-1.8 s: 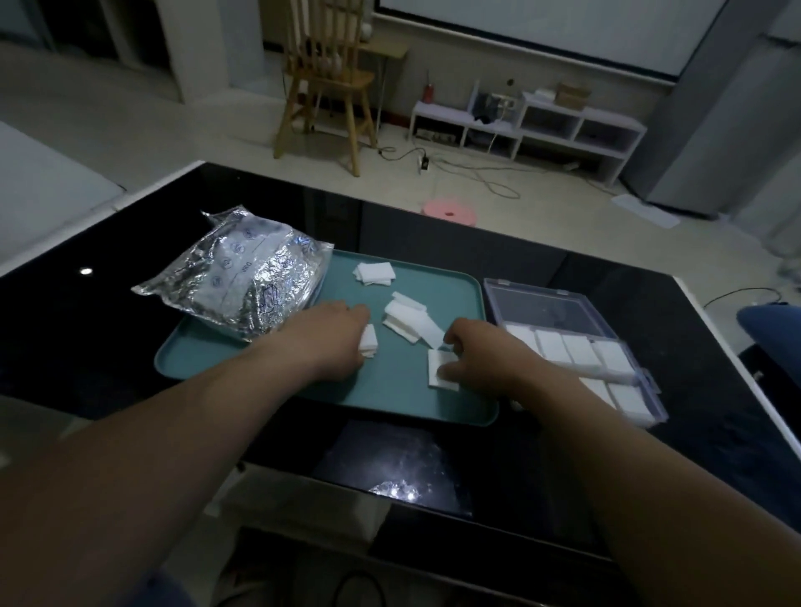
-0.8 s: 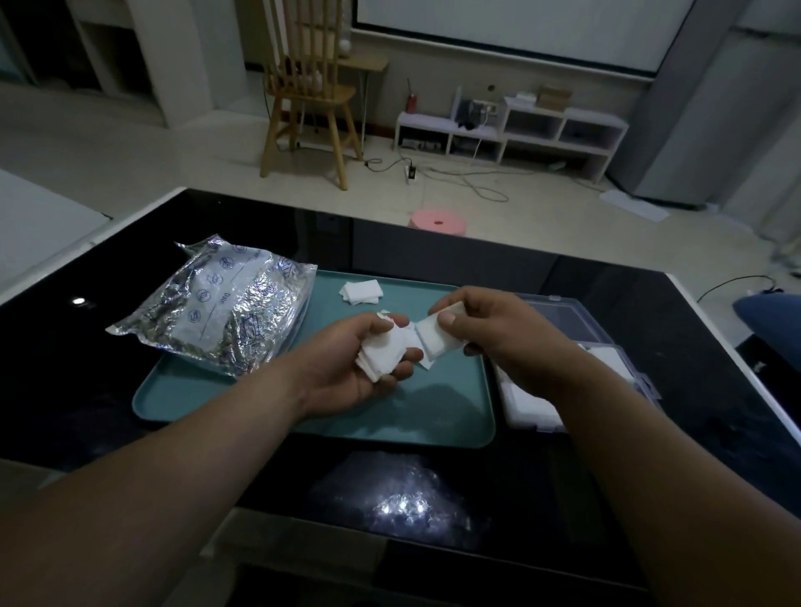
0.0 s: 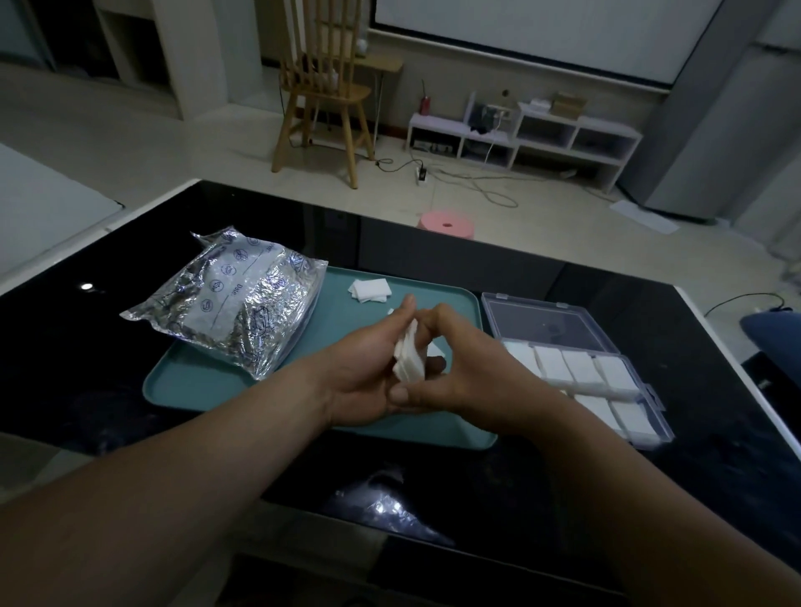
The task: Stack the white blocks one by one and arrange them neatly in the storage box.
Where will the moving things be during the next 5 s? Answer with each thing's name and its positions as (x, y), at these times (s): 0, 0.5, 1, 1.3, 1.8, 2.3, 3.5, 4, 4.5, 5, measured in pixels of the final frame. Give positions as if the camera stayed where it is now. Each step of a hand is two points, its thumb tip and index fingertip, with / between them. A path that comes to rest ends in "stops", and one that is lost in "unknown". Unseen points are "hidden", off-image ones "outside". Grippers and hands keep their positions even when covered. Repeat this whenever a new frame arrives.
stack of white blocks: (408, 354) (412, 365) (429, 345) (424, 344) (385, 334) (427, 341) (441, 344) (526, 360) (555, 388) (540, 394)
left hand: (418, 297)/(446, 336) (430, 304)/(460, 343) (435, 305)/(462, 336) (437, 322)/(427, 320) (397, 308)/(399, 312) (439, 311)/(474, 326) (442, 289)/(474, 325) (509, 358)/(529, 345) (521, 367)/(519, 359) (525, 387)/(527, 374)
right hand: (397, 393)/(423, 351) (398, 389)/(418, 349) (428, 359)/(449, 355) (419, 350)/(444, 357) (464, 324)/(474, 340) (445, 347)/(462, 356) (430, 361)/(451, 354) (544, 364)/(534, 374) (566, 392)/(560, 397) (546, 396)/(548, 396)

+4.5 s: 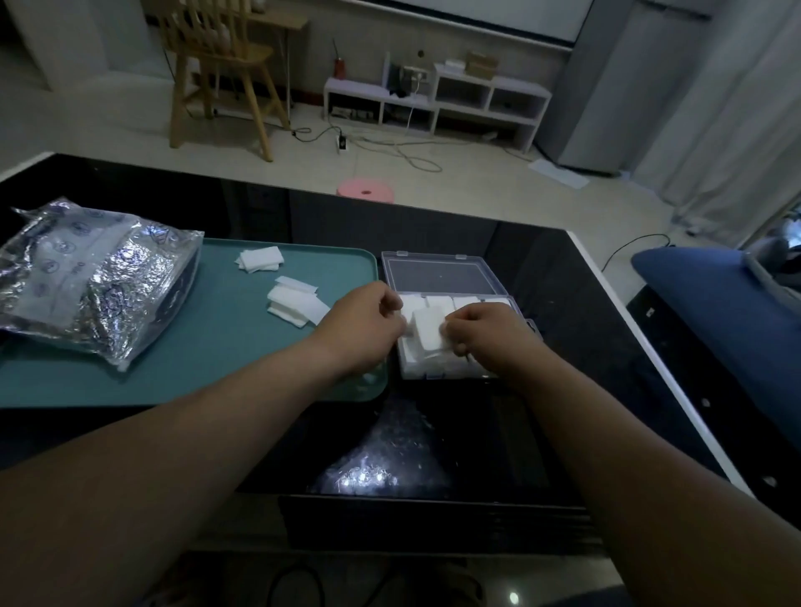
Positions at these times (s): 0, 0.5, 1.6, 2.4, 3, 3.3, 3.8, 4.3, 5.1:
stack of white blocks: (260, 259) (260, 259) (266, 255) (289, 287) (261, 304) (244, 315) (267, 323) (265, 320) (289, 311)
loose pile of white blocks: (295, 302) (295, 302) (295, 302) (299, 310) (307, 337) (307, 337) (291, 322) (285, 320) (297, 320)
left hand: (401, 315)/(401, 308) (407, 334)/(409, 321) (252, 287)/(264, 264) (270, 288)/(274, 276) (256, 353)/(261, 334) (235, 294)/(255, 284) (255, 299)/(271, 283) (255, 288)/(269, 276) (276, 257)/(302, 277)
right hand: (447, 333)/(442, 339) (432, 340)/(433, 340) (319, 292)/(325, 277) (310, 323)/(318, 310) (313, 322)/(329, 298) (322, 311)/(335, 299) (287, 339)/(316, 319) (309, 303)/(322, 297) (323, 270)/(314, 279)

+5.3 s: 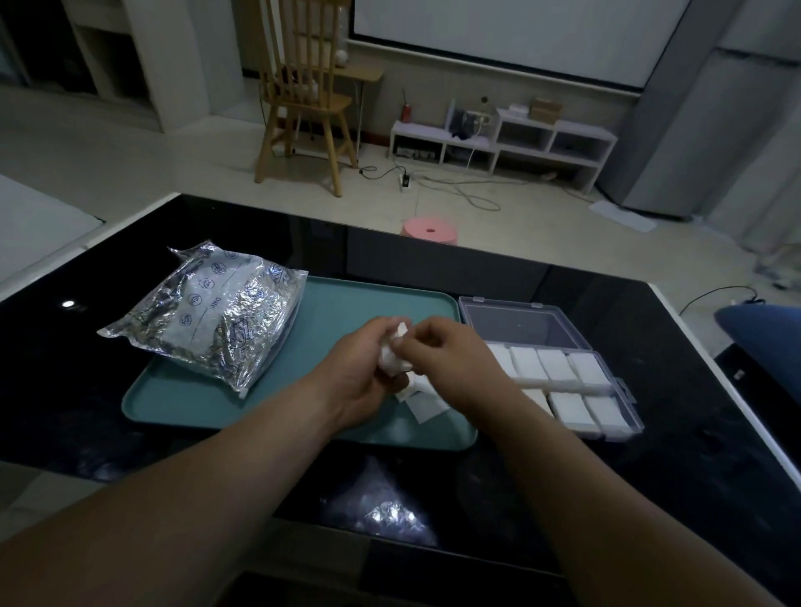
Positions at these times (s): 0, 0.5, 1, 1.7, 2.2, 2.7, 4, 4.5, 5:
stack of white blocks: (393, 354) (453, 361) (492, 381) (493, 387) (491, 388) (499, 384) (540, 396) (531, 398) hidden
left hand: (404, 320)/(415, 321) (466, 331)/(504, 343) (518, 337)/(542, 353) (509, 325)/(557, 368) (504, 327)/(540, 369) (507, 331)/(541, 364) (520, 408)/(514, 408) (525, 415)/(523, 408) (388, 365)/(385, 349)
right hand: (397, 341)/(404, 348) (443, 383)/(471, 353) (497, 412)/(506, 370) (482, 416)/(509, 378) (483, 423)/(507, 384) (482, 414)/(510, 381) (555, 400)/(559, 400) (541, 401)/(548, 406) (445, 359)/(435, 352)

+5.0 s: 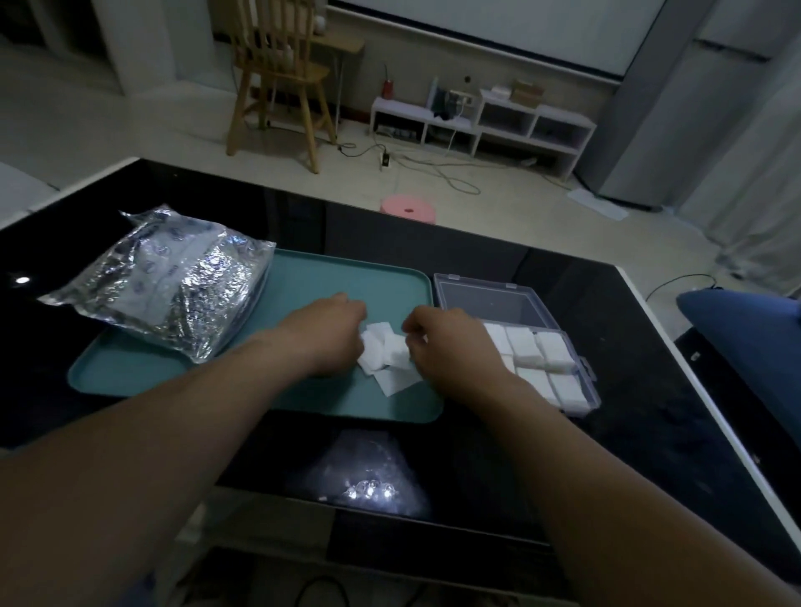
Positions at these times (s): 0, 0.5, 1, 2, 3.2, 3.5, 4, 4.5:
silver foil bag: (169, 280) (169, 280) (169, 280) (169, 280) (169, 280) (169, 280) (188, 277) (278, 262)
loose pile of white blocks: (386, 352) (370, 346) (369, 323) (324, 334) (330, 307) (329, 310) (236, 287) (140, 264)
single flat white block: (399, 380) (399, 380) (399, 380) (399, 380) (391, 303) hidden hidden hidden
left hand: (357, 340)/(355, 324) (363, 356)/(361, 331) (367, 321)/(371, 320) (344, 319)/(357, 311) (378, 288)/(363, 292) (354, 288)/(345, 291) (168, 288)/(170, 302) (208, 233)/(207, 253)
right hand: (413, 332)/(404, 326) (396, 361)/(397, 334) (383, 332)/(390, 331) (387, 338)/(386, 332) (398, 304)/(397, 314) (364, 303)/(355, 306) (246, 288)/(247, 285) (315, 304)/(305, 292)

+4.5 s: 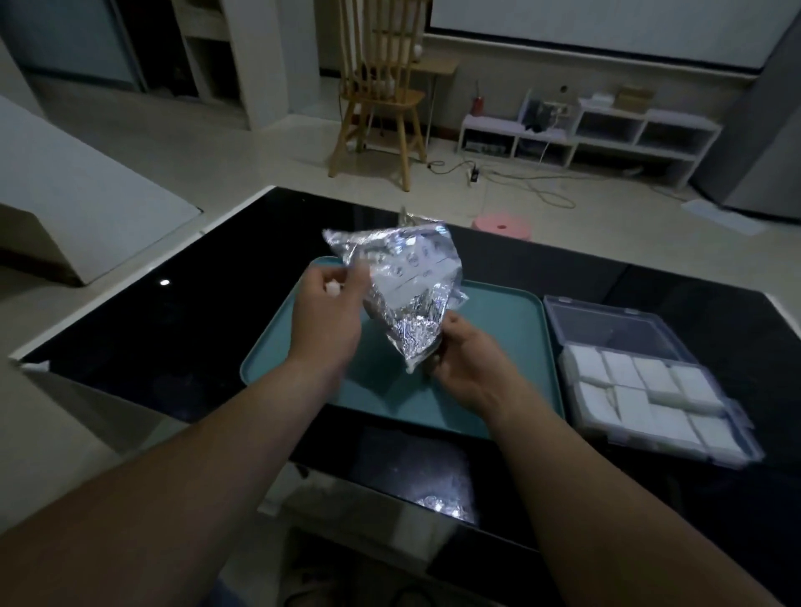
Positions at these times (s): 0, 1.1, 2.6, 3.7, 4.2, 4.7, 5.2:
silver foil bag: (403, 282) (379, 295) (383, 286) stops
loose pile of white blocks: (333, 288) hidden (473, 341) (516, 342) (609, 352) (604, 348) (597, 352)
bunch of white blocks: hidden (426, 347) (450, 348) stops
left hand: (361, 257)/(357, 275) (328, 301)/(338, 300) (498, 358)/(467, 340) (538, 280)/(549, 318) (618, 295)/(662, 334) (632, 310)/(631, 322) (607, 302)/(620, 321)
right hand: (434, 322)/(423, 310) (422, 361)/(423, 333) (486, 332)/(485, 354) (529, 320)/(539, 314) (612, 378)/(630, 355) (603, 356)/(607, 361) (610, 355)/(610, 365)

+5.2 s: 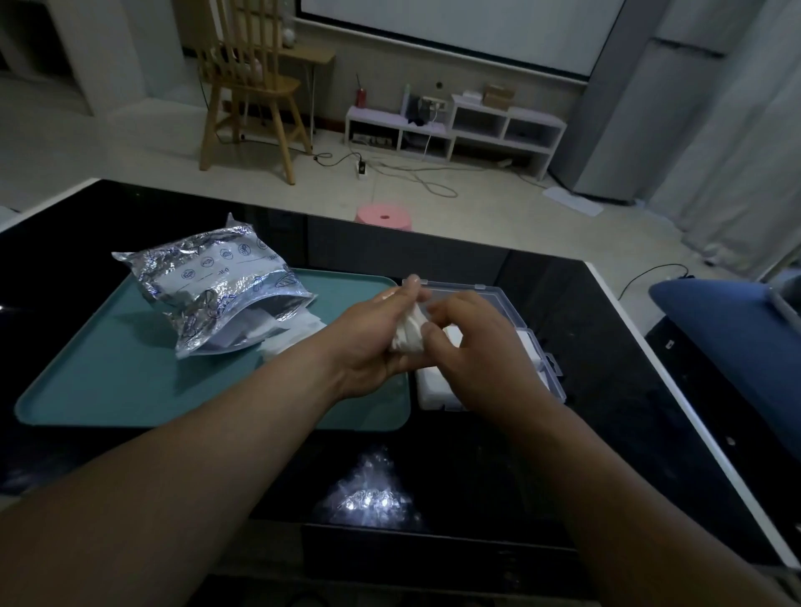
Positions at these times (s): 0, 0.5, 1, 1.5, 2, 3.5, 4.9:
loose pile of white blocks: (411, 328) (446, 322) (508, 323) (504, 370) (506, 374) (495, 374) (495, 374)
bunch of white blocks: (290, 335) (290, 335) (290, 335) (290, 335) (290, 335) (309, 357) (312, 368)
thin stack of white blocks: hidden hidden (354, 360) (354, 360) (354, 360) (347, 360) (354, 311)
left hand: (419, 279)/(438, 296) (440, 307)/(460, 303) (507, 310)/(517, 302) (470, 372)/(473, 370) (489, 384)/(499, 374) (296, 378)/(303, 339) (294, 342)/(300, 326)
right hand: (427, 329)/(429, 338) (449, 317)/(451, 330) (511, 319)/(503, 315) (509, 369)/(522, 367) (504, 373)/(514, 357) (345, 391)/(343, 345) (370, 298)/(368, 311)

